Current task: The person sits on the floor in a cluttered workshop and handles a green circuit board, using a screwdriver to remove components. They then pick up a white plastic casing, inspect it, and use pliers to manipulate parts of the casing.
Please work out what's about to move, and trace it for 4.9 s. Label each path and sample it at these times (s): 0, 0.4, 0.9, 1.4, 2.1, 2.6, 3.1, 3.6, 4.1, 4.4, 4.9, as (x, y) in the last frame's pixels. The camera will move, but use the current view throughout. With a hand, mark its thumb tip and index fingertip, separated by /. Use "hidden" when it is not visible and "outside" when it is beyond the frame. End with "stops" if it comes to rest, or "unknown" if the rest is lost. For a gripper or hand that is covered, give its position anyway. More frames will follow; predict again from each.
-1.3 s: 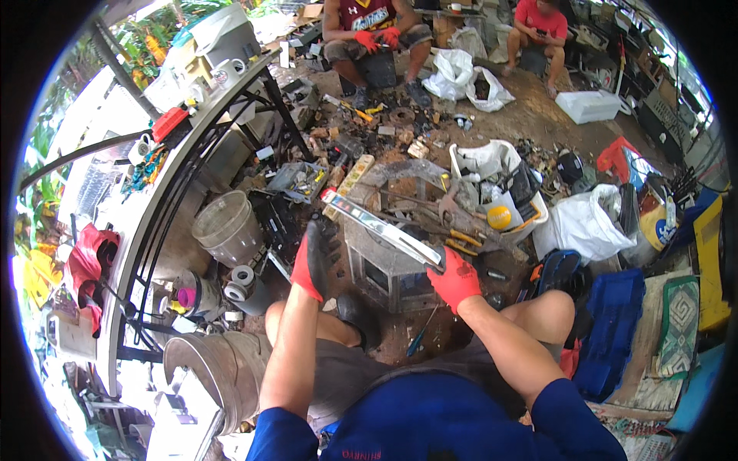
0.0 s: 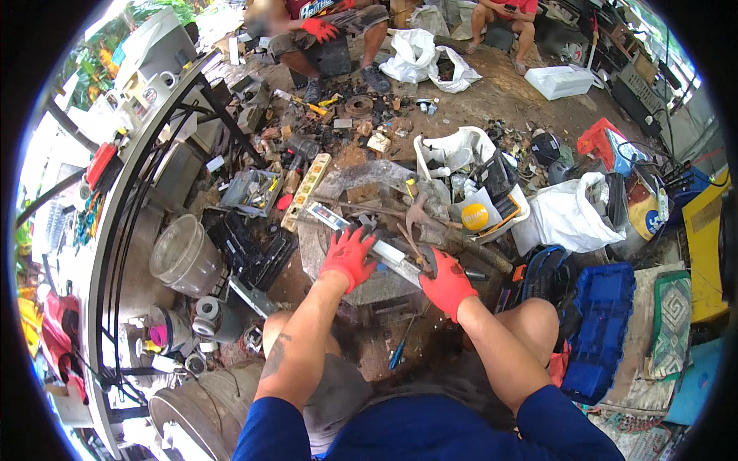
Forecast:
left hand: (375, 265)/(373, 236) (374, 263)/(373, 245) (374, 268)/(376, 240) (378, 265)/(380, 238) (376, 266)/(377, 239) (379, 267)/(375, 234) (365, 238)/(374, 243) (350, 234)/(363, 240) (357, 233)/(369, 239) (347, 223)/(344, 225) (376, 241)/(367, 236)
right hand: (422, 275)/(431, 247) (408, 280)/(413, 254) (412, 282)/(417, 253) (417, 294)/(421, 259) (419, 285)/(423, 256) (428, 269)/(433, 247) (391, 281)/(385, 260) (381, 285)/(372, 263) (380, 277)/(376, 259) (365, 297)/(361, 284) (390, 272)/(382, 266)

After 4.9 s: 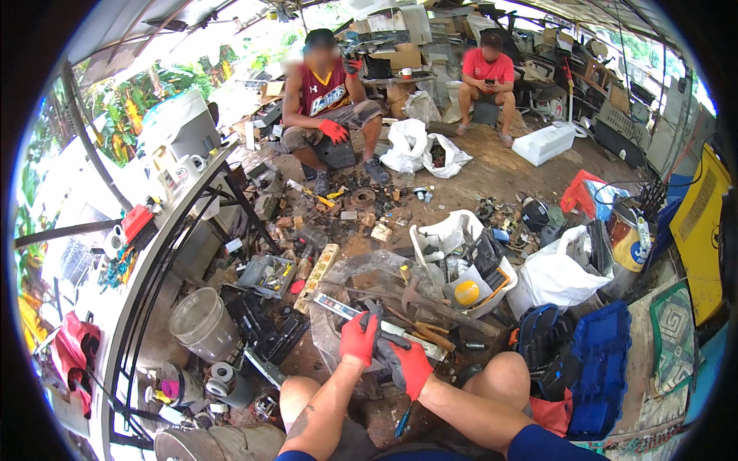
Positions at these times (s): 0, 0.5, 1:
left hand: (375, 318)/(368, 315) (362, 308)/(357, 306) (343, 321)/(345, 322)
right hand: (386, 343)/(380, 338) (385, 347)/(380, 338) (360, 381)/(365, 352)

